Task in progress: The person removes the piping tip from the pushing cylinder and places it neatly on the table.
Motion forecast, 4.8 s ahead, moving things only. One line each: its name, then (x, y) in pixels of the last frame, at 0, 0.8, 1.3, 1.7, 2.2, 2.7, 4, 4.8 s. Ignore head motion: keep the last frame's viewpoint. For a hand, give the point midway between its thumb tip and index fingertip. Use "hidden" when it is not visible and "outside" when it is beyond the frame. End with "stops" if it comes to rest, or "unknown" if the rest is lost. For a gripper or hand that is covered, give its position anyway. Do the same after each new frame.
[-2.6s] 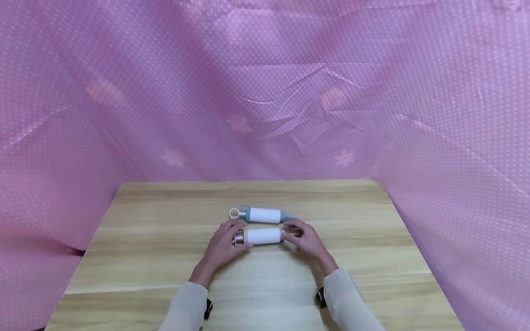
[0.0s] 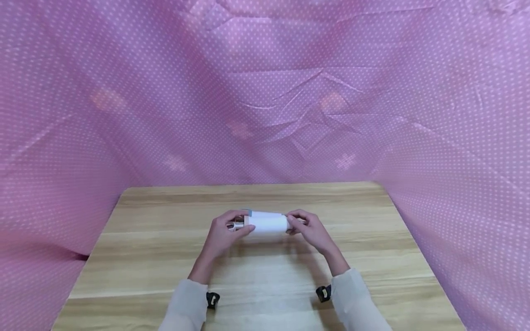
white and pink piping cylinder: (265, 224) (267, 212) stops
pink screw ring: (289, 223) (294, 211) stops
thin pink piping tip: (299, 222) (304, 211) (302, 210) (302, 215) (302, 212) hidden hidden (304, 211)
left hand: (248, 219) (247, 205) (245, 206) (244, 207) stops
right hand: (283, 217) (287, 208) (286, 209) (285, 214) (286, 212) (288, 206) stops

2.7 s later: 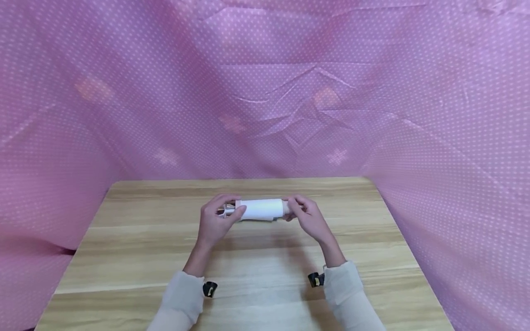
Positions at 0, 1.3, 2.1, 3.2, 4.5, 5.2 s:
white and pink piping cylinder: (259, 209) (260, 209) (259, 210) (257, 207) (257, 211) (252, 217)
left hand: (239, 204) (239, 204) (238, 206) (237, 204) (236, 207) (234, 213)

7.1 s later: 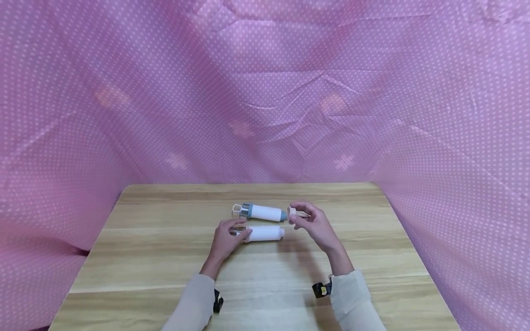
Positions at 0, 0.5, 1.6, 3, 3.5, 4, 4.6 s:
pink screw ring: (292, 213) (289, 212) (274, 216) (269, 213) stops
thin pink piping tip: (301, 214) (298, 213) (284, 215) (277, 215) stops
left hand: (245, 225) (249, 217) (265, 212) (263, 213) stops
right hand: (287, 211) (283, 211) (271, 216) (273, 216) stops

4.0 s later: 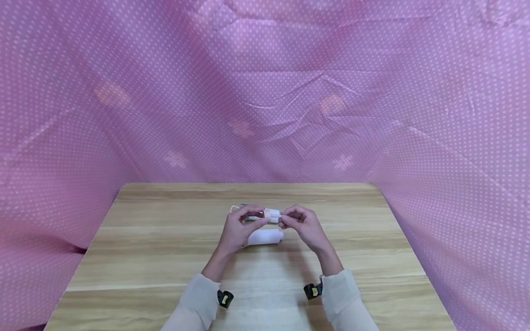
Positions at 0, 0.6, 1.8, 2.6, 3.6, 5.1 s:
pink screw ring: (267, 214) (265, 214) (271, 216) (271, 214) (270, 213) (286, 213)
thin pink piping tip: (276, 216) (273, 214) (265, 217) (263, 216) (262, 215) (240, 211)
left hand: (262, 215) (259, 214) (264, 216) (264, 214) (262, 214) (233, 206)
right hand: (278, 218) (275, 215) (274, 216) (271, 212) (265, 211) (282, 211)

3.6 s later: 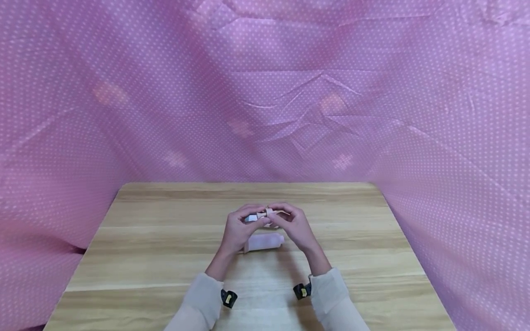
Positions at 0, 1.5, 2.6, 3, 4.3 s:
pink screw ring: (270, 212) (286, 212) (313, 219) (317, 225) (321, 234)
thin pink piping tip: (262, 215) (240, 211) (208, 218) (202, 222) (199, 230)
left hand: (262, 214) (233, 206) (199, 217) (193, 221) (194, 225)
right hand: (265, 211) (282, 211) (307, 216) (311, 222) (316, 223)

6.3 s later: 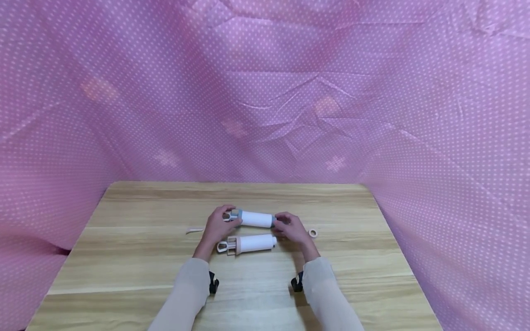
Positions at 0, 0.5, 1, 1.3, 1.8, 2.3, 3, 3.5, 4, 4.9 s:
right hand: (271, 219) (269, 217) (274, 215) (276, 214) (277, 210) (278, 210) (278, 207) (280, 209) stops

